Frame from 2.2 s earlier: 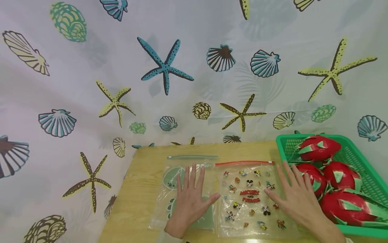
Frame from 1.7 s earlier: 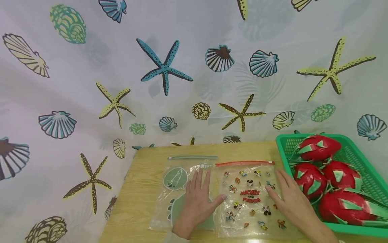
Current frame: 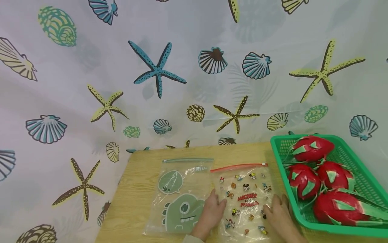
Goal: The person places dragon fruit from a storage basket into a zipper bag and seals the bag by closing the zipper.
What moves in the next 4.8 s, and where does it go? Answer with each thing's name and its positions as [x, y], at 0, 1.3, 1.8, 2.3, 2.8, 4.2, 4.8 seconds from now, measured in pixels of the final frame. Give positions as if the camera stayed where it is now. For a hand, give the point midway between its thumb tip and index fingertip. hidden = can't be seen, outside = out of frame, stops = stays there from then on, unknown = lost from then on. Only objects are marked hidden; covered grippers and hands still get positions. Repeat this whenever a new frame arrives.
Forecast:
clear cartoon bag with red zipper: [245, 202] [241, 203] [239, 200] [238, 191] [240, 187] [241, 181] [236, 185]
left hand: [220, 190] [222, 192] [217, 189] [217, 184] [224, 185] [222, 200] [242, 189]
right hand: [267, 196] [269, 190] [268, 187] [261, 182] [252, 175] [252, 171] [247, 179]

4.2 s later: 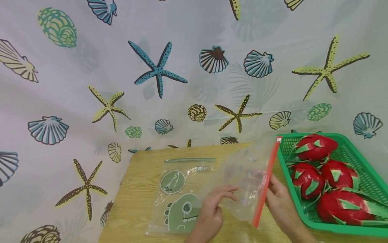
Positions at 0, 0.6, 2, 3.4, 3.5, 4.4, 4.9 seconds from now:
clear cartoon bag with red zipper: [244, 180] [239, 185] [241, 191] [245, 187] [245, 185] [248, 190] [247, 190]
left hand: [225, 199] [245, 188] [245, 181] [223, 176] [223, 176] [234, 176] [235, 177]
right hand: [255, 170] [250, 178] [259, 183] [274, 187] [274, 187] [278, 179] [289, 175]

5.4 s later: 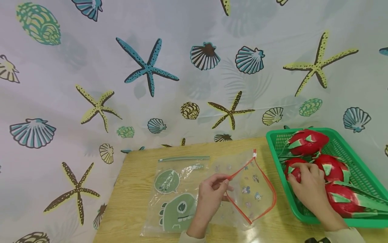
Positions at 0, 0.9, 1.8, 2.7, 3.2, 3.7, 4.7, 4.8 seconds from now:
red dragon fruit: [299, 174] [299, 174] [299, 174] [297, 170] [300, 162] [301, 161] [289, 167] [287, 167]
right hand: [288, 168] [291, 168] [286, 170] [289, 165] [292, 157] [293, 156] [288, 157] [288, 158]

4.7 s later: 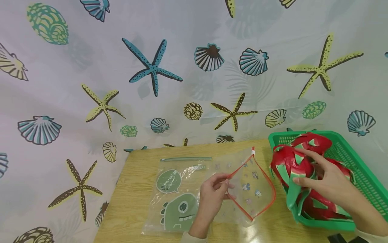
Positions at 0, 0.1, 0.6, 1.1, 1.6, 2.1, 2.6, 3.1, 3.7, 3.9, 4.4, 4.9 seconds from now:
clear cartoon bag with red zipper: [242, 186] [242, 186] [238, 187] [237, 187] [233, 187] [226, 181] [221, 182] [222, 174] [227, 177] [227, 177] [229, 177] [242, 169]
red dragon fruit: [292, 169] [290, 169] [281, 175] [272, 182] [268, 188] [262, 191] [259, 189] [262, 185] [259, 180] [258, 178] [254, 176] [261, 175]
left hand: [230, 175] [230, 175] [230, 175] [232, 175] [235, 175] [240, 178] [244, 182] [245, 186] [244, 184] [247, 187] [253, 191] [241, 197]
right hand: [291, 159] [290, 160] [284, 164] [276, 170] [267, 175] [256, 187] [254, 182] [266, 170] [268, 170] [265, 170] [256, 173] [264, 167]

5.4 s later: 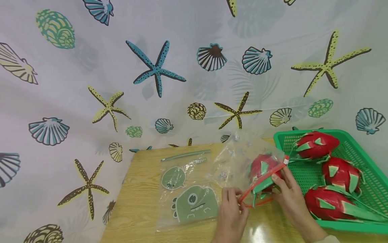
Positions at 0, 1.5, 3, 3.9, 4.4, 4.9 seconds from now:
clear cartoon bag with red zipper: [247, 169] [247, 187] [246, 188] [240, 177] [236, 180] [226, 185]
red dragon fruit: [266, 173] [239, 178] [240, 177] [232, 178] [232, 180] [223, 187]
left hand: [241, 196] [251, 188] [245, 169] [216, 149] [211, 145] [202, 146]
right hand: [273, 164] [247, 182] [268, 183] [264, 155] [265, 151] [253, 160]

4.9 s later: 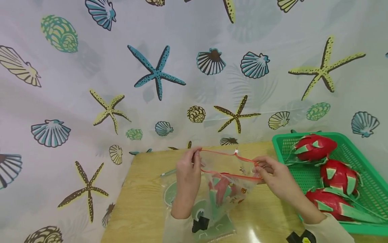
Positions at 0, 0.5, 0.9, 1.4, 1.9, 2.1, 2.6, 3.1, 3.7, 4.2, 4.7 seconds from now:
clear cartoon bag with red zipper: [226, 187] [223, 184] [234, 189] [242, 189] [242, 189] stops
red dragon fruit: [222, 188] [218, 188] [227, 190] stops
red dragon fruit: [329, 205] [329, 205] [329, 205] [329, 205] [329, 205] [329, 205] [325, 205] [325, 205] [322, 199] [317, 188] [312, 176]
left hand: [202, 148] [203, 148] [219, 161] [230, 164] [229, 164] [230, 164] [230, 165] stops
right hand: [252, 162] [250, 165] [260, 165] [265, 167] [287, 166] [296, 171] [307, 194] [307, 198] [308, 194] [309, 183] [303, 171]

